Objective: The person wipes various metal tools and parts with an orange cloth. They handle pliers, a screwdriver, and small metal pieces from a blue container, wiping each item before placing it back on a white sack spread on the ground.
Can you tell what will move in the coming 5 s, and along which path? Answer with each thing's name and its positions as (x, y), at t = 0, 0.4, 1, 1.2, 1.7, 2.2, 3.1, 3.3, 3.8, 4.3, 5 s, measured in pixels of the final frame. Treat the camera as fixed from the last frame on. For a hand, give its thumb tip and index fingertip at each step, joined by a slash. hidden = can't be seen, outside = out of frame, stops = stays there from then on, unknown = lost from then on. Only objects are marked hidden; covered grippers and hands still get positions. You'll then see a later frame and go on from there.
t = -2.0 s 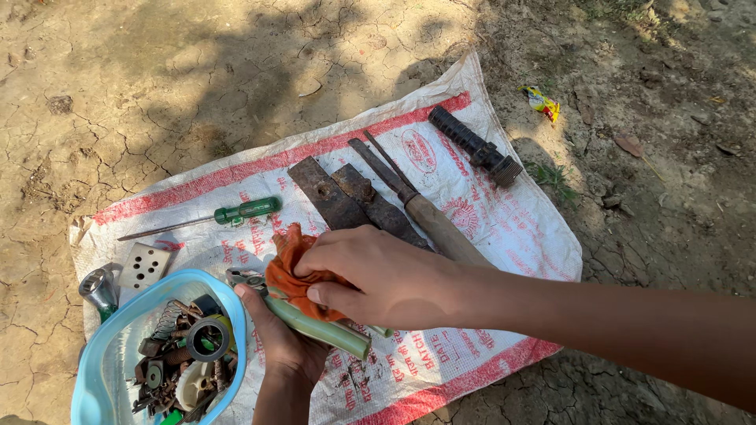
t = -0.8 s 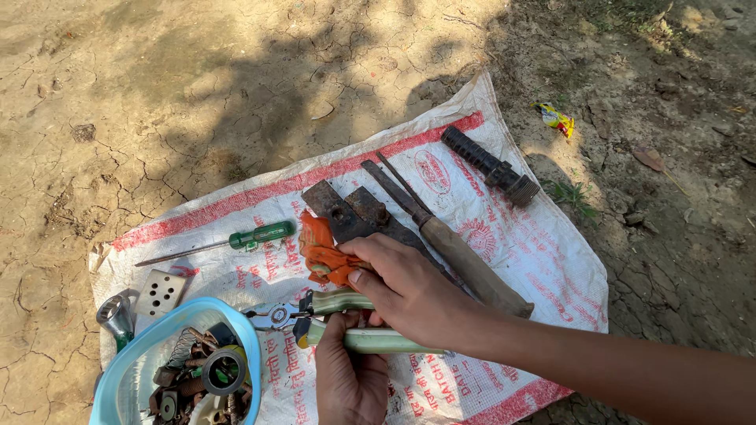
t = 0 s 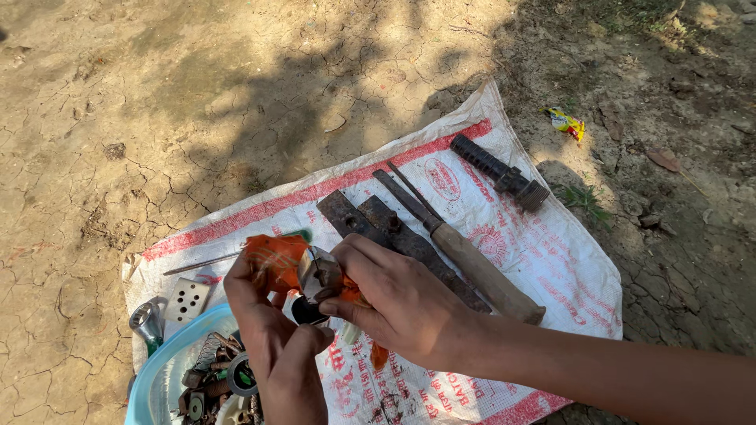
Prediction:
green-handled pliers: (328, 305) (282, 332) (311, 359) (305, 361) (342, 359) (311, 355) (304, 357) (305, 356) (287, 363) (285, 382) (319, 299)
orange cloth: (289, 269) (276, 299) (288, 315) (308, 336) (328, 321) (302, 315) (294, 329) (318, 323) (287, 338) (319, 328) (328, 306)
left hand: (320, 324)/(264, 239) (232, 242)/(232, 207) (191, 240)/(275, 221) (227, 233)/(286, 216) (287, 226)/(322, 223) (235, 228)/(289, 221) (235, 237)/(265, 231) (215, 261)/(249, 253) (226, 254)/(263, 247) (227, 288)/(260, 278) (243, 163)/(278, 168)
right hand: (327, 310)/(340, 276) (305, 344)/(275, 316) (328, 341)/(288, 332) (338, 357)/(297, 347) (343, 314)/(319, 306) (305, 324)/(303, 314) (327, 331)/(290, 319) (346, 331)/(312, 315) (296, 344)/(262, 339) (319, 383)/(269, 354) (343, 379)/(330, 369)

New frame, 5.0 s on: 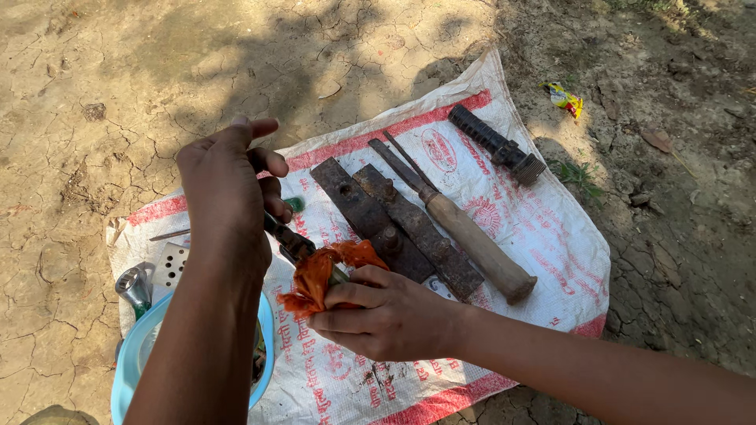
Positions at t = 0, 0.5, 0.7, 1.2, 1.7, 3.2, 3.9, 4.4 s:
green-handled pliers: (317, 266) (307, 255) (300, 264) (287, 280) (262, 282) (302, 286) (316, 264) (305, 271)
orange cloth: (325, 274) (333, 284) (331, 252) (275, 236) (284, 268) (309, 240) (337, 238) (359, 253)
left hand: (241, 118)/(278, 127) (169, 125)/(238, 141) (239, 121)/(309, 158) (210, 188)/(255, 213) (185, 181)/(222, 202) (218, 210)/(255, 231) (215, 162)/(255, 186) (165, 247)/(238, 227)
right hand: (339, 346)/(326, 335) (373, 266)/(336, 255) (350, 224)/(323, 204) (295, 233)/(297, 238) (325, 290)/(300, 261) (316, 241)/(317, 247) (342, 275)/(329, 254) (375, 298)/(364, 276)

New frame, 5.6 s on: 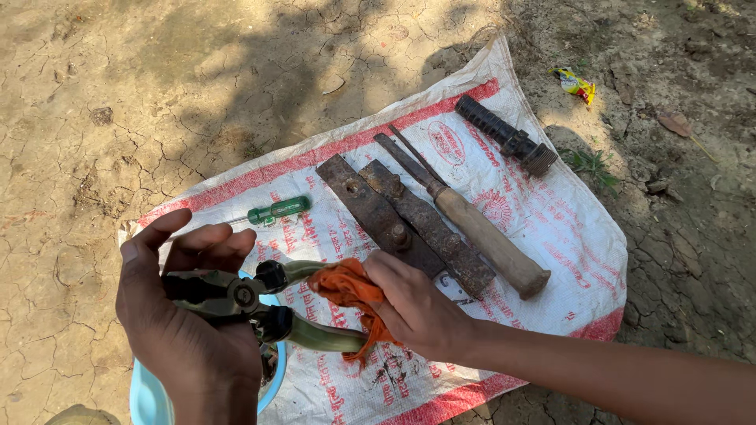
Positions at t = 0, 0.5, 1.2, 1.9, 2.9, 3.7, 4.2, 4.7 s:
green-handled pliers: (283, 302) (285, 304) (323, 253) (322, 272) (322, 278) stops
orange cloth: (352, 293) (295, 256) (370, 245) (326, 204) (312, 226) (353, 238) (371, 248) (371, 248)
left hand: (120, 247)/(180, 219) (94, 287)/(217, 231) (343, 266)/(347, 263) (341, 292)/(295, 287) (353, 271)/(326, 243) (354, 269)/(321, 238) (342, 260)/(323, 234) (336, 260)/(322, 240)
right hand: (366, 293)/(351, 264) (316, 280)/(307, 265) (365, 260)/(375, 269) (328, 212)/(341, 209) (341, 202)/(316, 195) (336, 211)/(306, 200) (310, 206)/(286, 200) (333, 230)/(321, 214)

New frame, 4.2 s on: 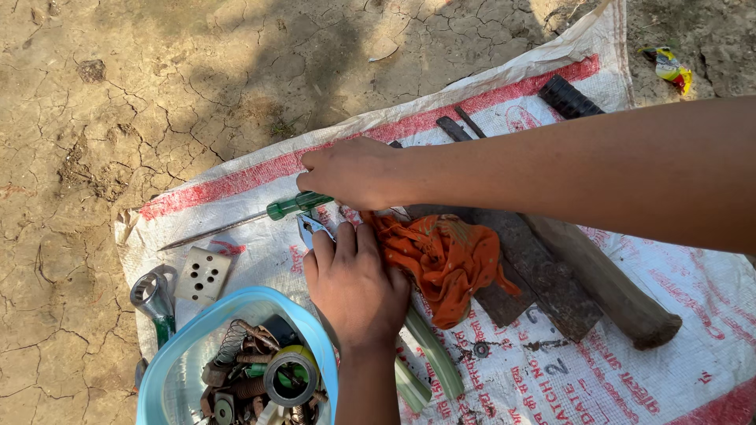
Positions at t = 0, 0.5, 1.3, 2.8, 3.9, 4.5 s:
orange cloth: (439, 260) (439, 260) (487, 349) (584, 236) (495, 198) (438, 227)
left hand: (388, 270)/(364, 236) (378, 268)/(362, 244) (414, 348)/(358, 245) (407, 332)/(382, 232) (404, 309)/(390, 230) (406, 295)/(401, 236)
right hand: (343, 198)/(313, 189) (382, 234)/(366, 212) (520, 345)/(486, 337) (645, 218)/(594, 201) (542, 170)/(513, 150) (490, 239)/(468, 215)

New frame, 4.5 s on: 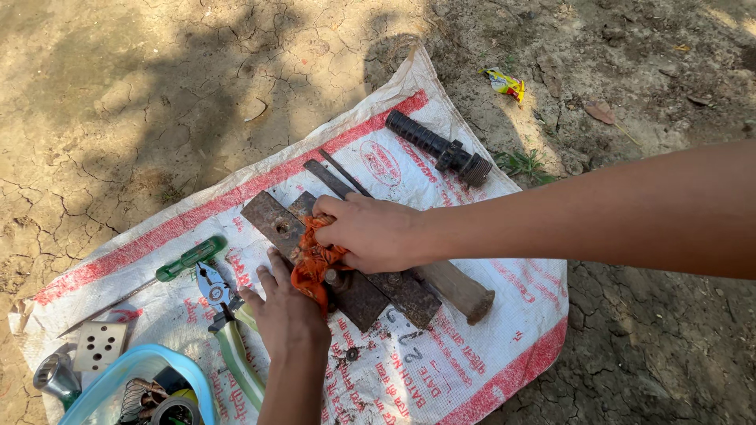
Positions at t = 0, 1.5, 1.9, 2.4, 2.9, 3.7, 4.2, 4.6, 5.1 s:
orange cloth: (315, 257) (315, 305) (293, 284) (293, 256) (294, 287) (338, 344) stops
thin metal file: (358, 188) (358, 188) (358, 188) (358, 188) (358, 188) (358, 188) (358, 188) (379, 210) (392, 217)
left hand: (306, 320)/(299, 268) (309, 340)/(278, 256) (306, 341)/(302, 290) (306, 350)/(296, 287) (310, 338)/(305, 287) (356, 270)/(313, 228) (351, 300)/(311, 257) (357, 301)/(326, 264) (341, 297)/(330, 258)
right hand: (347, 263)/(328, 246) (341, 289)/(332, 278) (312, 291)/(329, 273) (300, 261)/(292, 248) (287, 291)/(288, 254) (353, 264)/(358, 213) (361, 241)/(373, 205) (374, 240)/(381, 202) (374, 215)/(393, 216)

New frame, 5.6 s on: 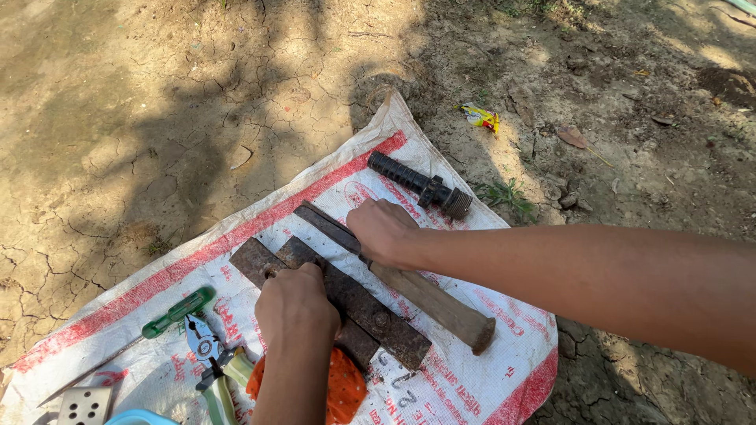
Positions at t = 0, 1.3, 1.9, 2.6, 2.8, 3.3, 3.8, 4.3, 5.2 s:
orange cloth: (328, 385) (328, 385) (328, 385) (324, 373) (330, 319) (321, 265) (317, 281) (224, 423) (253, 311)
thin metal file: (366, 240) (352, 216) (124, 386) outside outside outside outside (136, 390) (109, 358)
left hand: (323, 323)/(314, 291) (363, 331)/(296, 262) (39, 320)/(127, 310) outside outside outside outside/(2, 403) (16, 375)/outside (119, 343)/(136, 346)
right hand: (376, 236)/(375, 238) (354, 227)/(355, 218) (234, 388)/(222, 376) (305, 365)/(290, 344) (314, 309)/(291, 298) (308, 227)/(301, 228) (295, 272)/(282, 279) outside (185, 315)/(233, 319)

